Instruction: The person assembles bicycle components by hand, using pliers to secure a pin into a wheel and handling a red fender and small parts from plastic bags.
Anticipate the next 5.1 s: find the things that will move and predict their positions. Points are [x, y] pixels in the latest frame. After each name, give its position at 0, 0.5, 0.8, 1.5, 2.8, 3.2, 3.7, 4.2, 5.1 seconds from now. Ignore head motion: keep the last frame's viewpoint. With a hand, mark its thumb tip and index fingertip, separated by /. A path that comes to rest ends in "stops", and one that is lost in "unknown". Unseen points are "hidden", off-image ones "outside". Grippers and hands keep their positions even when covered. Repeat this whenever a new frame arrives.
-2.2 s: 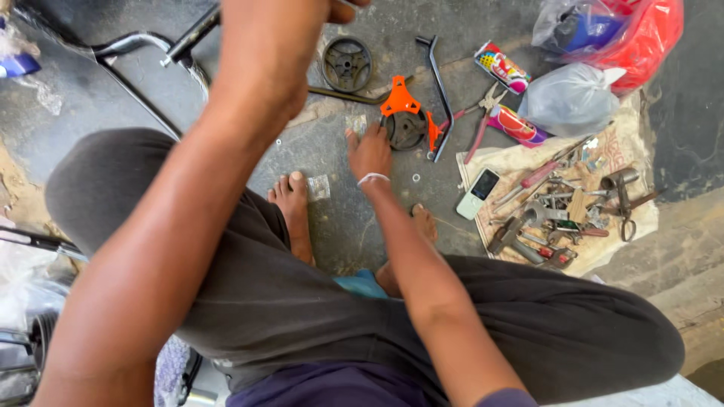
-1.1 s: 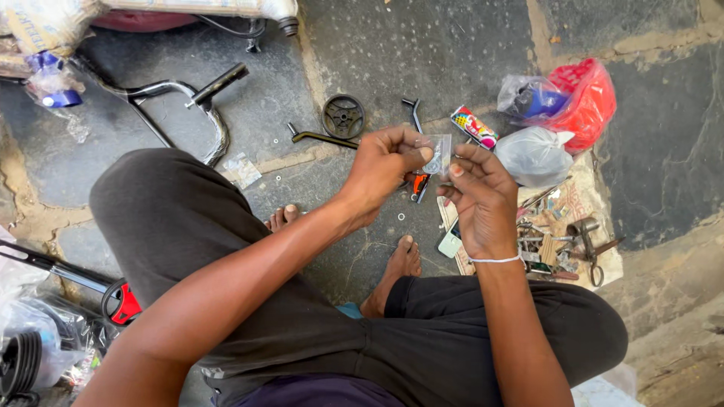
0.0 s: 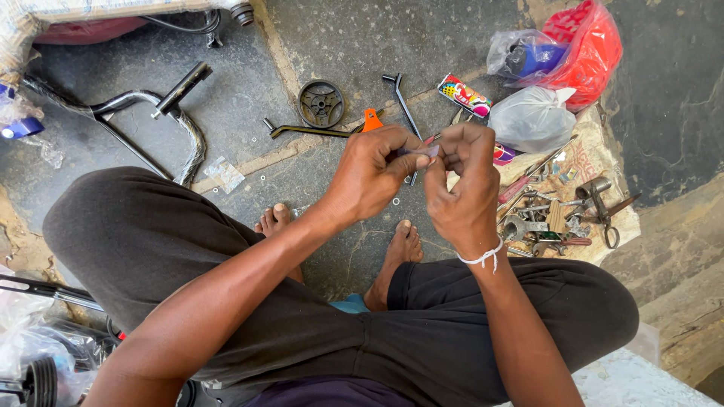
small clear plastic bag: [421, 151] [391, 128] [397, 131] [394, 156] [388, 131] [390, 136] [390, 131] [386, 180] [381, 243]
black metal training wheel bracket: [405, 107] [405, 107] [405, 107] [405, 107] [405, 107] [405, 107] [405, 107] [405, 107] [422, 76]
bunch of small washers and pins: hidden hidden hidden hidden hidden [407, 145] [399, 148] [412, 150] [434, 154]
left hand: [426, 159]/[419, 156] [402, 129]/[401, 134] [406, 139]/[402, 137] [405, 158]/[394, 145] [397, 126]/[388, 127] [398, 135]/[394, 126] [390, 125]/[394, 118] [386, 259]/[399, 245] [421, 93]/[410, 69]
right hand: [435, 159]/[452, 134] [420, 145]/[434, 111] [421, 140]/[426, 125] [418, 146]/[411, 147] [418, 137]/[407, 145] [418, 135]/[404, 134] [441, 117]/[394, 131] [470, 148]/[469, 156] [429, 110]/[435, 116]

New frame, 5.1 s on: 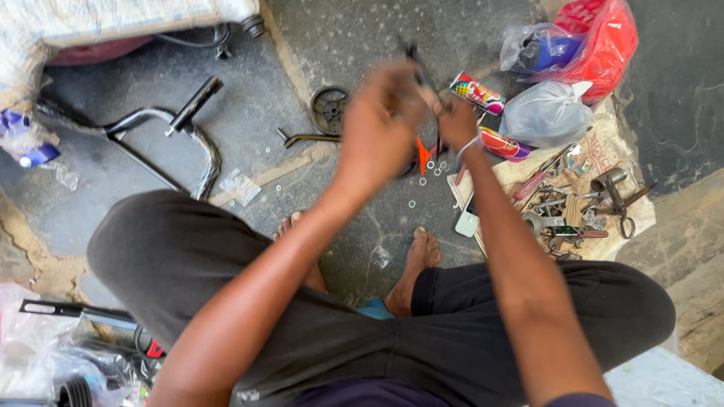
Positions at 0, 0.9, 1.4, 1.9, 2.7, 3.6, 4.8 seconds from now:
black plastic training wheel: [405, 162] [405, 162] hidden hidden [524, 89] [507, 131] [473, 104]
black metal training wheel bracket: [423, 79] [340, 146] [342, 151] [319, 186] [450, 101] [465, 159] [420, 221]
orange three-pointed hub cap: [388, 126] [388, 126] [352, 136] stops
left hand: [422, 100]/[410, 73] [278, 11]/[286, 25] [280, 9]/[302, 21] [334, 9]/[344, 22] [451, 119]/[456, 67] [480, 167]/[488, 132] [475, 146]/[466, 140]
right hand: [430, 104]/[437, 110] [466, 188]/[489, 178] [365, 160]/[377, 134] [329, 178]/[336, 168] [569, 123]/[539, 69] [514, 172]/[521, 140] [432, 194]/[437, 188]

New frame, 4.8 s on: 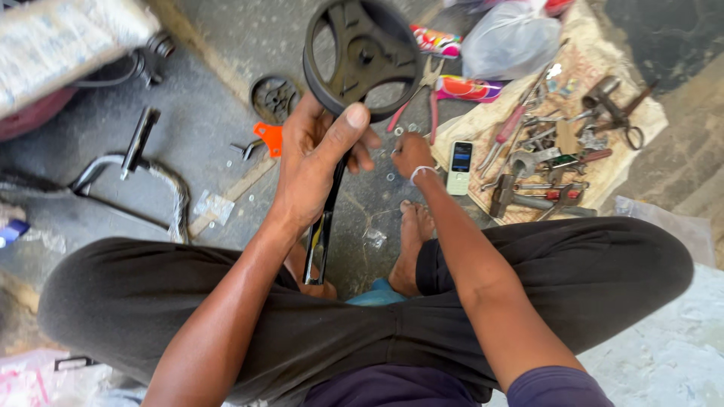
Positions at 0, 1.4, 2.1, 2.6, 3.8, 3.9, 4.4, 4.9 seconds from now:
black plastic training wheel: [362, 57] [404, 110] [361, 64] [357, 39] [390, 92] [390, 99] [385, 107] [385, 107]
black metal training wheel bracket: [326, 209] [313, 255] [322, 242] [326, 229] [322, 260] [320, 265] stops
metal split pin: hidden hidden hidden hidden [431, 92] [427, 98] [412, 115] [403, 107]
left hand: [356, 110]/[360, 101] [410, 150]/[392, 132] [372, 102]/[364, 103] [365, 82]/[365, 84] [372, 114]/[384, 125] [377, 117]/[384, 130] [400, 137]/[382, 146] [403, 138]/[379, 154]
right hand: [395, 154]/[399, 146] [418, 109]/[421, 101] [414, 126]/[418, 126] [414, 132]/[420, 133] [453, 88]/[450, 70] [444, 93]/[447, 68] [426, 111]/[440, 76] [415, 120]/[410, 93]

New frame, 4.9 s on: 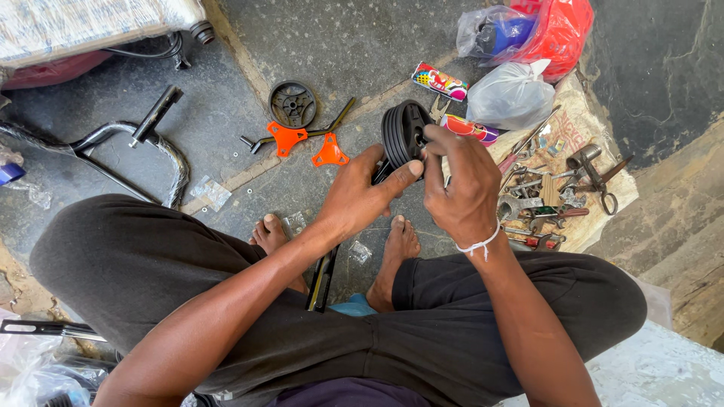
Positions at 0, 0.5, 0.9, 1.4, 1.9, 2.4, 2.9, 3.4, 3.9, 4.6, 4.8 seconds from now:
black plastic training wheel: [408, 138] [417, 150] [417, 149] [408, 146] [405, 136] [400, 138] [387, 133] [375, 133] [379, 134] stops
black metal training wheel bracket: [324, 271] [330, 256] [358, 240] [358, 236] [349, 225] [370, 182] [268, 173] [239, 141] [259, 132] stops
pink-handled pliers: [438, 110] [438, 110] [438, 110] [438, 110] [438, 110] [467, 67] [513, 213] [440, 196] stops
metal split pin: [422, 140] [423, 149] [421, 146] [412, 143] [407, 134] [405, 135] [396, 133] hidden hidden hidden hidden
left hand: [419, 166]/[394, 178] [411, 160]/[404, 175] [402, 156]/[406, 176] [403, 156]/[401, 175] [390, 145]/[395, 156] [392, 147]/[391, 158] [386, 145]/[363, 137] [369, 154]/[357, 130] [374, 153]/[359, 135] stops
right hand: [431, 153]/[430, 130] [469, 137]/[480, 117] [453, 148]/[459, 138] [461, 141]/[463, 134] [431, 140]/[436, 149] [466, 98]/[459, 92] [484, 220]/[480, 198] [413, 221]/[400, 219] [405, 219]/[400, 226] [404, 216]/[401, 231] [404, 215]/[402, 231]

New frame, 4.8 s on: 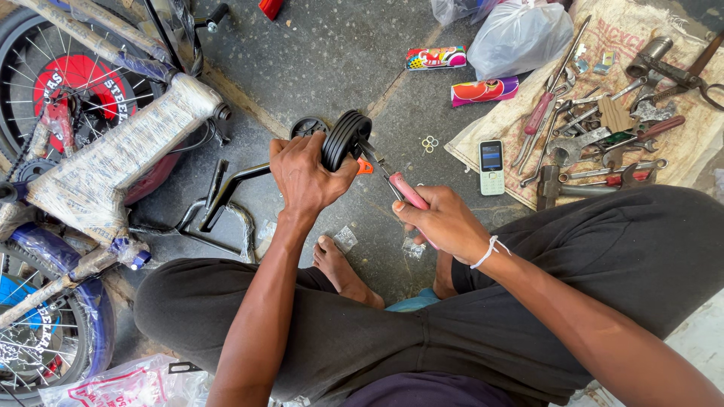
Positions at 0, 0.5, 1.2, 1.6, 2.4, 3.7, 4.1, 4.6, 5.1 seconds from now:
black plastic training wheel: [346, 140] [348, 144] [328, 138] [326, 137] [346, 168] [345, 145] [350, 147] [203, 106] [142, 137]
black metal training wheel bracket: [232, 183] [225, 181] [250, 186] [234, 194] [245, 209] [271, 194] [260, 185] [257, 184] [220, 207]
pink-handled pliers: [397, 185] [397, 187] [389, 199] [396, 181] [388, 201] [358, 218] [370, 210] [401, 192] [394, 148]
left hand: [345, 161]/[328, 150] [346, 162]/[327, 155] [333, 157]/[312, 151] [331, 154]/[309, 153] [351, 182]/[329, 173] [350, 178]/[337, 131] [357, 184]/[344, 144] [204, 116]/[217, 109] [126, 145]/[166, 133]
right hand: [395, 206]/[404, 221] [392, 204]/[406, 224] [404, 205]/[416, 236] [394, 207]/[402, 214] [403, 220]/[398, 204] [408, 266]/[348, 228] [431, 241]/[378, 227] [399, 209]/[403, 209] [388, 176]/[398, 161]

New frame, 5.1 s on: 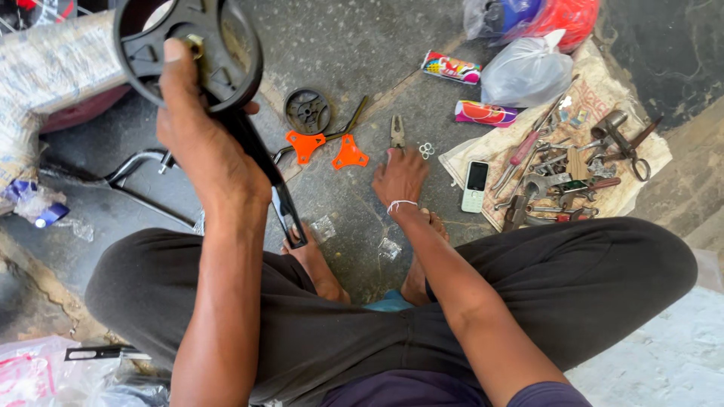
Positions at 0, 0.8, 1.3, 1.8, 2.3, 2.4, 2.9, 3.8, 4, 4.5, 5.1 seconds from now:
black plastic training wheel: [189, 47] [368, 80] [403, 119] [410, 146] [408, 173] [404, 195] [432, 258] [403, 198] [410, 197] [408, 175] [404, 203]
black metal training wheel bracket: [262, 164] [276, 197] [266, 184] [256, 189] [351, 161] [377, 153] [384, 188] hidden hidden hidden hidden
orange three-pointed hub cap: [350, 154] [446, 99] [418, 147] [408, 189] [425, 203] [423, 226] [457, 293] [415, 229] [412, 223] [412, 205] [410, 225]
pink-handled pliers: [397, 145] [413, 157] stops
left hand: [172, 51]/[214, 52] [304, 51]/[352, 100] [365, 102]/[375, 110] [395, 160]/[383, 155] [417, 219]/[388, 156] [416, 243]/[384, 177] [440, 334]/[413, 251] [433, 226]/[394, 185] [443, 242]/[406, 183] [418, 170]/[392, 154] [401, 198]/[382, 189]
right hand: [378, 171]/[390, 158] [467, 114]/[454, 85] [437, 151]/[443, 115] [441, 182]/[437, 166] [452, 209]/[476, 178] [469, 211]/[493, 174] [494, 256]/[471, 194] [416, 210]/[421, 166] [416, 220]/[427, 166] [429, 186]/[453, 137] [428, 218]/[416, 164]

